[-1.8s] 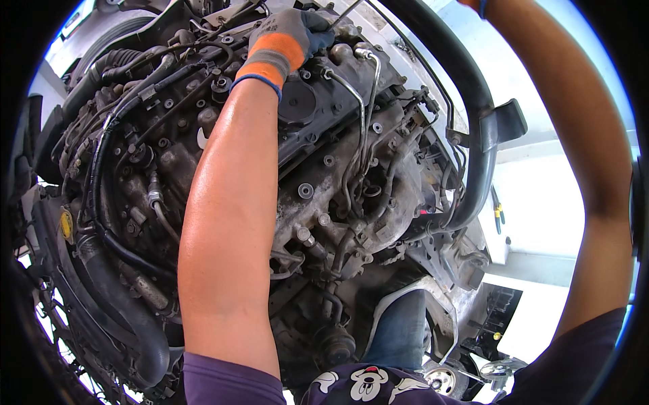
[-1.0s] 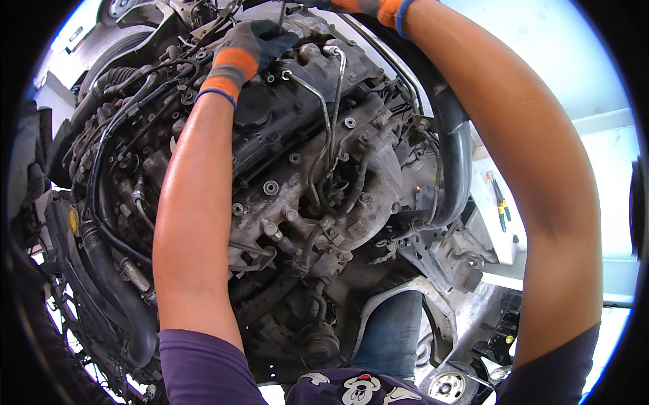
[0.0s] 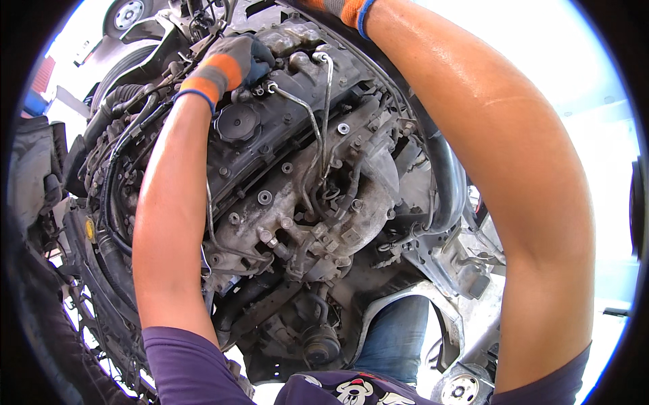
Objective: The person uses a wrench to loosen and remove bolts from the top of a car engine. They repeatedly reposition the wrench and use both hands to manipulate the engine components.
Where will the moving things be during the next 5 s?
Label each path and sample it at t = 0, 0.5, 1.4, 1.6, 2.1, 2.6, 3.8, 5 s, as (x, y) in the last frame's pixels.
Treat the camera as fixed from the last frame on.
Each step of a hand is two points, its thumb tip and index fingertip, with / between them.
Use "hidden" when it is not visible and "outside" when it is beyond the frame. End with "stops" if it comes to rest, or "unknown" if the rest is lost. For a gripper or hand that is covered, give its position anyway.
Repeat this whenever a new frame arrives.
L-shaped metal hex key wrench: (229, 17) (215, 23) (238, 5) (249, 7) (252, 11) (250, 11) (259, 17) (257, 16)
left hand: (263, 66)/(268, 56) (241, 64)/(233, 61) (260, 58)/(253, 53) (261, 62)/(253, 61) (263, 64)/(261, 65) (262, 65)/(257, 64) (266, 69)/(264, 69) (262, 69)/(260, 70)

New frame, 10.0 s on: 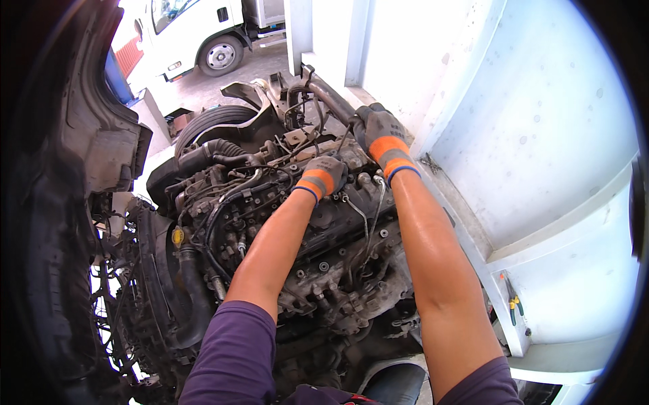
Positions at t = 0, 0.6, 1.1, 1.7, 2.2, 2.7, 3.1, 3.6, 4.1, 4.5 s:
L-shaped metal hex key wrench: (344, 139) (344, 139) (345, 140) (344, 141) (339, 139) (346, 141) (345, 140) (375, 241) (391, 327) (399, 328)
right hand: (358, 119)/(359, 111) (359, 121)/(361, 116) (363, 121)/(363, 115) (359, 120)/(361, 113) (353, 119)/(357, 115) (362, 120)/(363, 115) (358, 117)/(360, 115) (400, 248)/(397, 243) (400, 333)/(400, 332) (407, 334)/(405, 333)

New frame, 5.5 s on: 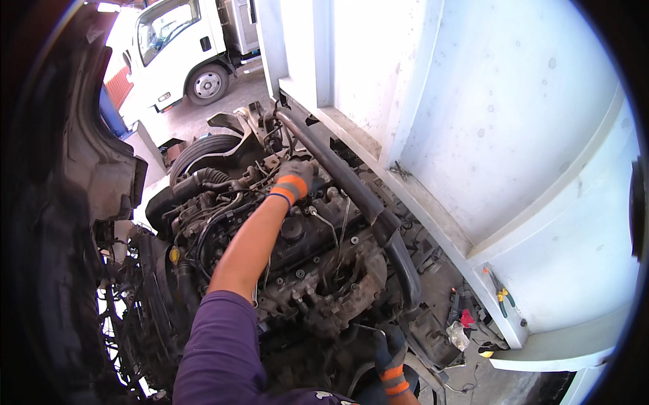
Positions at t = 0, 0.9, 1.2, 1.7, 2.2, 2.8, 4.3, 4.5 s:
L-shaped metal hex key wrench: (371, 328) (295, 238) (316, 199) (311, 203) (310, 202) (315, 198) (304, 188) (305, 188)
left hand: (314, 180)/(311, 176) (296, 234)/(300, 231) (292, 190)/(293, 185) (296, 197)/(298, 191) (300, 195)/(298, 190) (300, 196)/(300, 192) (299, 198)/(295, 196) (298, 198)/(294, 197)
right hand: (379, 333)/(379, 332) (294, 254)/(297, 247) (326, 205)/(327, 208) (322, 210)/(320, 211) (320, 208)/(321, 208) (330, 202)/(326, 198) (287, 159)/(299, 163) (302, 160)/(319, 160)

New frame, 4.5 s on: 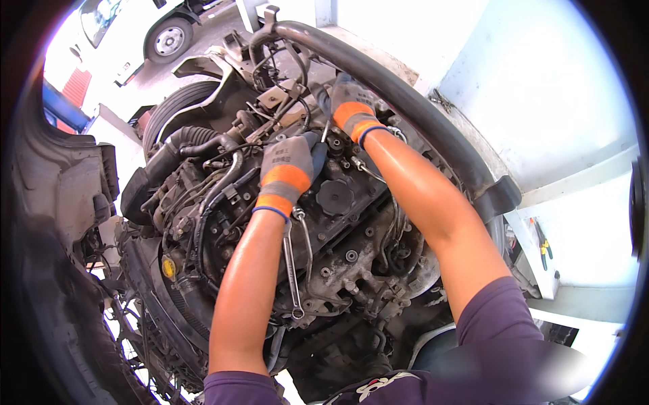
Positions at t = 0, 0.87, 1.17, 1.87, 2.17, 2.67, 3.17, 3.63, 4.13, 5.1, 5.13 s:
L-shaped metal hex key wrench: (327, 130) (326, 109) (311, 107) (298, 117) (273, 138) (274, 160) (286, 153) (290, 160) (303, 171) (338, 174) (338, 171)
left hand: (323, 147)/(315, 145) (310, 158)/(294, 133) (296, 152)/(294, 129) (293, 165)/(273, 138) (261, 165)/(248, 159) (252, 164)/(246, 158) stops
right hand: (316, 91)/(337, 89) (326, 106)/(340, 102) (312, 112)/(322, 106) (297, 122)/(305, 117) (280, 143)/(287, 135) (284, 158)/(284, 151) (315, 154)/(305, 144) (323, 154)/(306, 146) (334, 157)/(304, 155) (328, 171)/(337, 150) (330, 173)/(344, 150)

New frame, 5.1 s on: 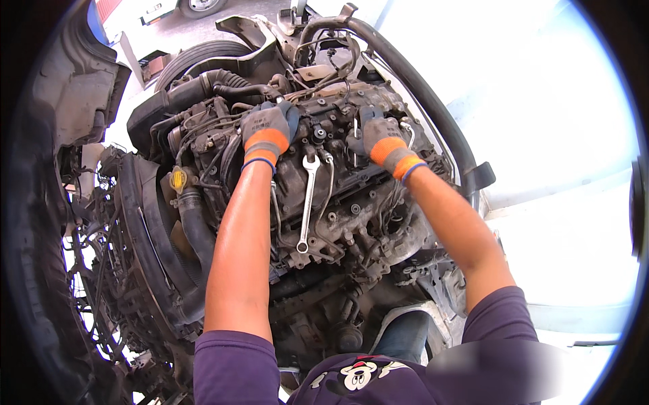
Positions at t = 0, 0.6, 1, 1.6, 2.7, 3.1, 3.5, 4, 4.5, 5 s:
L-shaped metal hex key wrench: (355, 143) (357, 135) (365, 132) (368, 130) (373, 129) (371, 129) (373, 129) (370, 120) (348, 111) (314, 108)
right hand: (349, 141)/(362, 129) (358, 156)/(364, 146) (377, 152)/(377, 146) (377, 146)/(382, 144) (388, 144)/(394, 128) (387, 149)/(393, 140) (398, 151)/(396, 144) (390, 120)/(388, 120) (343, 89)/(348, 87) (321, 123)/(324, 116)

